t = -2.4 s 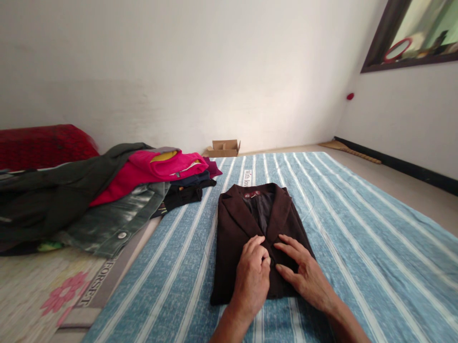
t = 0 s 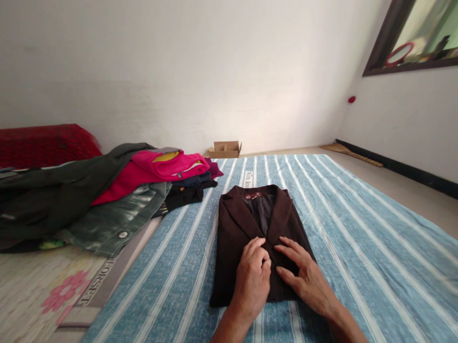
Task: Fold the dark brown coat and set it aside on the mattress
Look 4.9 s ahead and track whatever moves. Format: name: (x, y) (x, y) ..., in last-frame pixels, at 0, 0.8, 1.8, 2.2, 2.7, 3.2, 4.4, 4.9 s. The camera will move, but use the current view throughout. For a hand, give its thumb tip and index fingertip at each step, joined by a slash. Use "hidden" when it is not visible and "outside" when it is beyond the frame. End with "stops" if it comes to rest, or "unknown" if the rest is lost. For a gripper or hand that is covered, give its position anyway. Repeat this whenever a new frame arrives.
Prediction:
left hand: (262, 262)/(271, 264) (262, 262)/(271, 265) (261, 262)/(270, 265) (261, 262)/(269, 265) (261, 260)/(269, 264) (264, 260)/(270, 263) (226, 225)/(224, 229) (227, 224)/(225, 226)
right hand: (280, 269)/(274, 248) (280, 269)/(275, 249) (279, 269)/(274, 248) (279, 269)/(274, 248) (279, 269)/(274, 248) (278, 268)/(274, 246) (296, 231)/(291, 233) (293, 236)/(290, 228)

